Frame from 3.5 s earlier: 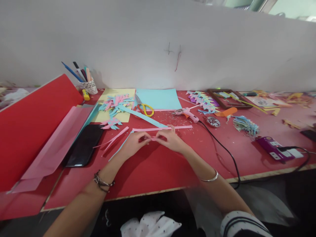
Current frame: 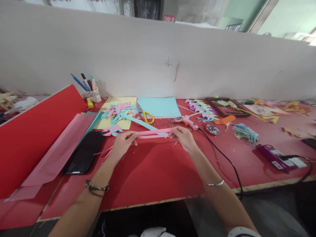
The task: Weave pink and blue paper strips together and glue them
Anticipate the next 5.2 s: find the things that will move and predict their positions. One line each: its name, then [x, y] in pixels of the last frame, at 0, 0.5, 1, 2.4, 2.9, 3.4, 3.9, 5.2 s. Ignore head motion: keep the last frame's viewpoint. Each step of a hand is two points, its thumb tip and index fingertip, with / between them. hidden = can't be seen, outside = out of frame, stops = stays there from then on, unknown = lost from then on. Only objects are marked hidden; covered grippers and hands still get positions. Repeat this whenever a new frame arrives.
pink paper strip: [154, 132] [151, 142] [152, 145] [152, 132] [150, 138] [144, 152] hidden [118, 147]
pink paper strip: [161, 136] [161, 136] [161, 136] [161, 136] [161, 136] [159, 137] [163, 141] [156, 155]
left hand: [139, 134]/[139, 138] [146, 142]/[148, 147] [148, 145]/[151, 148] [136, 132]/[136, 136] [136, 138]/[135, 134] [140, 155]/[142, 160] [116, 152]/[130, 139] [154, 140]/[156, 144]
right hand: [171, 128]/[171, 134] [157, 141]/[155, 136] [153, 144]/[152, 149] [169, 130]/[170, 134] [167, 136]/[169, 141] [156, 138]/[154, 138] [162, 140]/[157, 138] [153, 139]/[156, 137]

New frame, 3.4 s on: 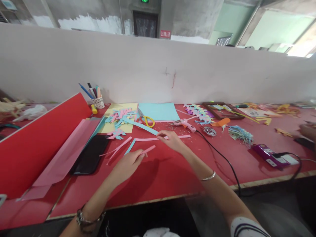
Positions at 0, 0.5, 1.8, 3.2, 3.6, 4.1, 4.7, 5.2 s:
pink paper strip: [147, 151] hidden [124, 146] stops
pink paper strip: [160, 138] [164, 142] [158, 154] [155, 145] [154, 149] stops
left hand: [143, 154]/[145, 159] [121, 153]/[133, 141] [156, 141]/[157, 145] [148, 146]/[145, 153] [151, 149]/[150, 155] [149, 146]/[148, 150] [150, 148]/[150, 151] [150, 148]/[152, 150]
right hand: [158, 139]/[156, 140] [163, 142]/[158, 140] [155, 138]/[157, 137] [161, 146]/[161, 146] [157, 149]/[164, 153] [157, 148]/[165, 150] [156, 148]/[156, 154] [154, 149]/[155, 155]

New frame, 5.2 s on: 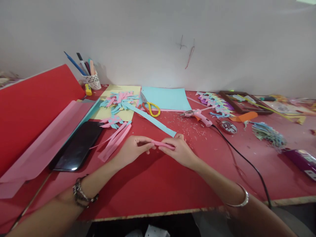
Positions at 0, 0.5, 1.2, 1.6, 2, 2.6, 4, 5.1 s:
pink paper strip: [157, 144] [157, 142] [156, 132] [156, 126] [157, 126] [167, 126] [118, 144] [118, 144]
light blue paper strip: [150, 118] [150, 118] [150, 118] [150, 118] [150, 118] [150, 118] [143, 112] [163, 173]
left hand: [154, 144]/[156, 147] [152, 143]/[153, 149] [143, 132]/[144, 136] [139, 127]/[141, 131] [138, 125]/[139, 130] [126, 117]/[127, 123] [106, 163]/[107, 168] [151, 170]/[154, 170]
right hand: [158, 146]/[160, 152] [160, 143]/[161, 150] [171, 133]/[173, 140] [177, 126]/[177, 132] [180, 127]/[181, 134] [180, 127]/[183, 136] [154, 121]/[152, 120] [170, 169]/[168, 171]

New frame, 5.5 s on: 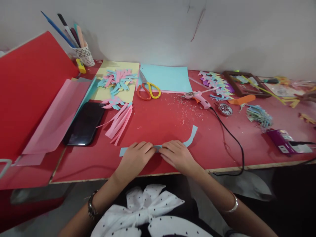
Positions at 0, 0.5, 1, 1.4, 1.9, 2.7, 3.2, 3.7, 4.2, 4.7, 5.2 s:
left hand: [150, 150]/[153, 151] [143, 148]/[138, 153] [142, 145]/[135, 151] [139, 144]/[133, 149] [136, 147]/[131, 150] [133, 145]/[127, 151] [122, 146]/[121, 147] [142, 166]/[141, 150] [139, 166]/[138, 151] [157, 147]/[156, 149] [165, 149]/[164, 152]
right hand: [161, 151]/[160, 152] [158, 146]/[161, 149] [157, 144]/[161, 148] [156, 143]/[161, 147] [156, 143]/[161, 147] [145, 145]/[151, 148] [146, 146]/[150, 147] [145, 148]/[150, 147] [162, 144]/[166, 146] [166, 147]/[168, 149] [177, 149]/[175, 153]

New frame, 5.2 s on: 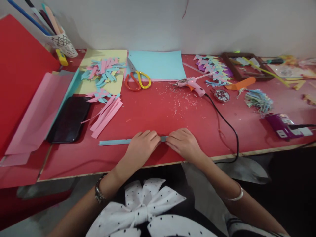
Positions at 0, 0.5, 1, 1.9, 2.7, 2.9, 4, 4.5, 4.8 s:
left hand: [156, 141]/[155, 144] [154, 136]/[149, 142] [155, 137]/[148, 142] [152, 136]/[144, 141] [135, 136]/[131, 141] [123, 138]/[122, 141] [164, 157]/[164, 140] [170, 161]/[166, 140] [171, 163]/[168, 139]
right hand: [167, 140]/[168, 144] [175, 136]/[176, 139] [178, 136]/[179, 140] [175, 134]/[179, 139] [175, 135]/[179, 139] [175, 135]/[180, 139] [175, 134]/[179, 138] [186, 134]/[187, 138] [186, 134]/[189, 139]

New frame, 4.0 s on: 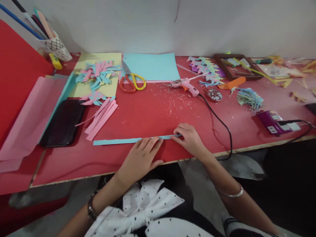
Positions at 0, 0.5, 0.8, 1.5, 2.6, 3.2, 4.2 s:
left hand: [160, 156]/[160, 140] [166, 160]/[162, 140] [168, 162]/[163, 139] [169, 161]/[165, 139] [164, 161]/[161, 139] [137, 165]/[136, 143] [122, 165]/[119, 146]
right hand: [170, 134]/[175, 138] [181, 133]/[182, 138] [181, 133]/[184, 138] [182, 132]/[182, 132] [180, 148]/[179, 136] [158, 153]/[159, 138] [165, 152]/[163, 139]

